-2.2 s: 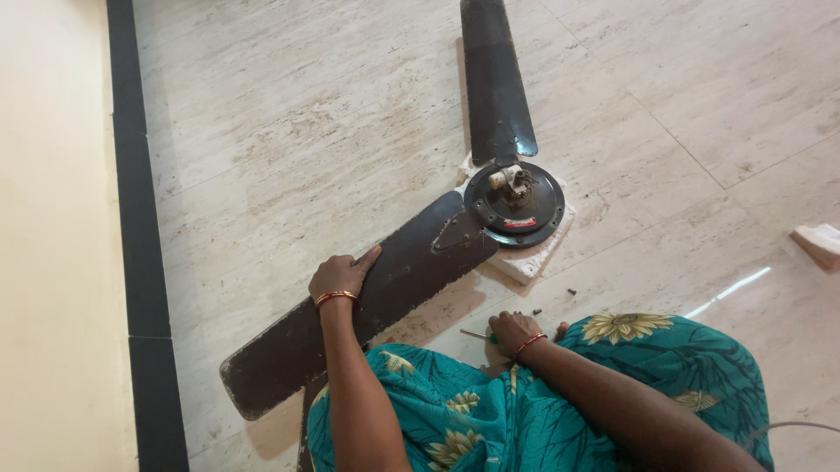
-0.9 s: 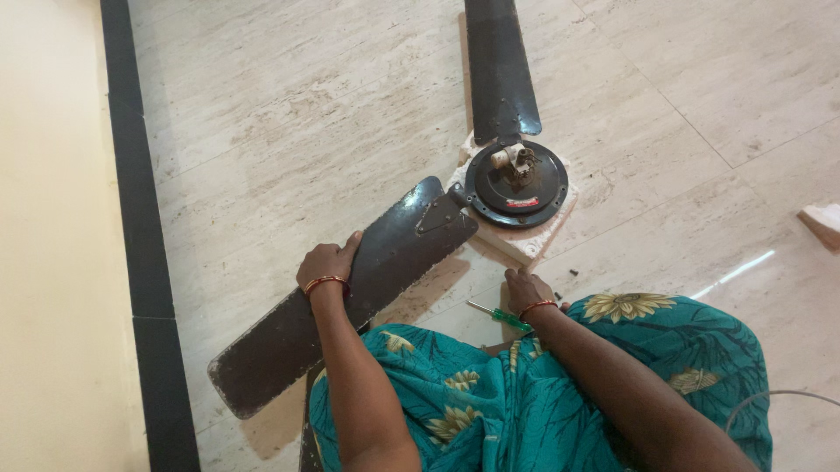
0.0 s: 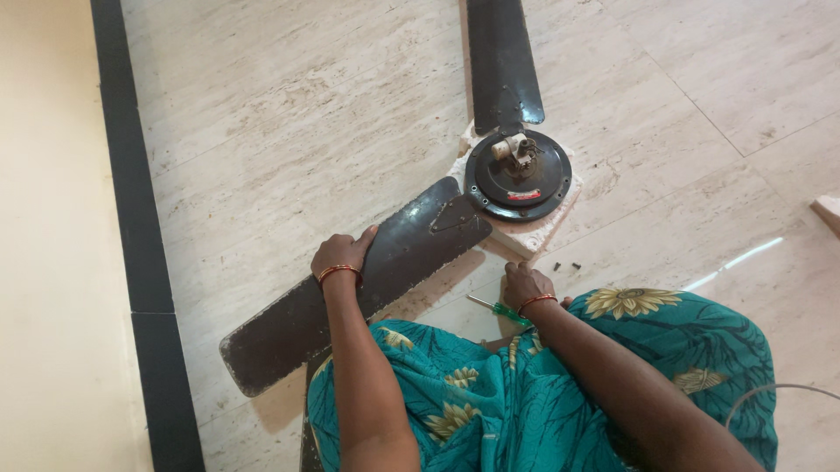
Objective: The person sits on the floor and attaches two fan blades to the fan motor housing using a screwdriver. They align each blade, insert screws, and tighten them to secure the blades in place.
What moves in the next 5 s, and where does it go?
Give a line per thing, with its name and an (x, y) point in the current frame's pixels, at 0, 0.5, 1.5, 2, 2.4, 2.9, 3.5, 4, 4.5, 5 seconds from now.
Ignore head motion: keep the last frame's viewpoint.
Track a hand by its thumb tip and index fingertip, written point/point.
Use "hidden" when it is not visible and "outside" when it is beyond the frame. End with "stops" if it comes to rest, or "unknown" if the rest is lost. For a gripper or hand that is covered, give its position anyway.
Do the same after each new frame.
right hand: (510, 285)/(511, 274) (506, 242)/(516, 239) (491, 197)/(488, 193) (483, 199)/(484, 199) (477, 208)/(482, 204) (478, 206)/(481, 200) (476, 216)/(482, 205) (475, 213)/(479, 207) (476, 216)/(479, 213) (475, 213)/(480, 206)

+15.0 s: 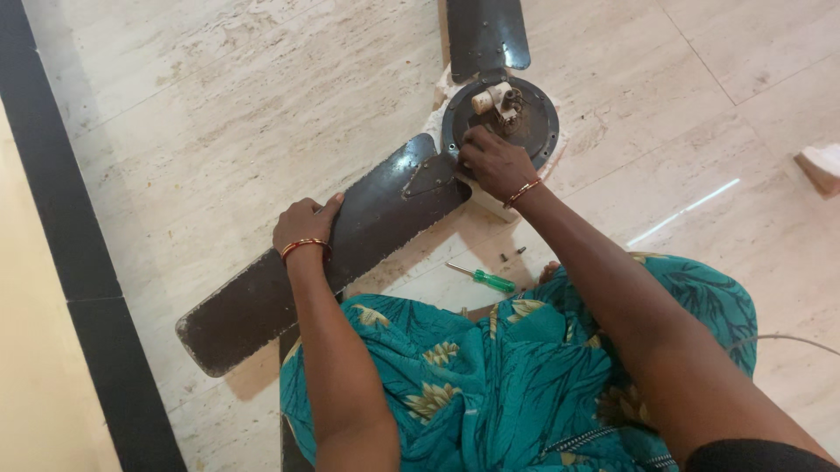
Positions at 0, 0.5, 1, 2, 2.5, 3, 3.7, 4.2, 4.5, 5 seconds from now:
right hand: (463, 164)/(465, 158) (456, 181)/(457, 163) (453, 179)/(455, 162) (525, 244)/(519, 237) (515, 246)/(509, 242) (462, 142)/(461, 139) (449, 140)/(443, 145) (442, 141)/(442, 148) (450, 148)/(447, 151) (442, 150)/(446, 144)

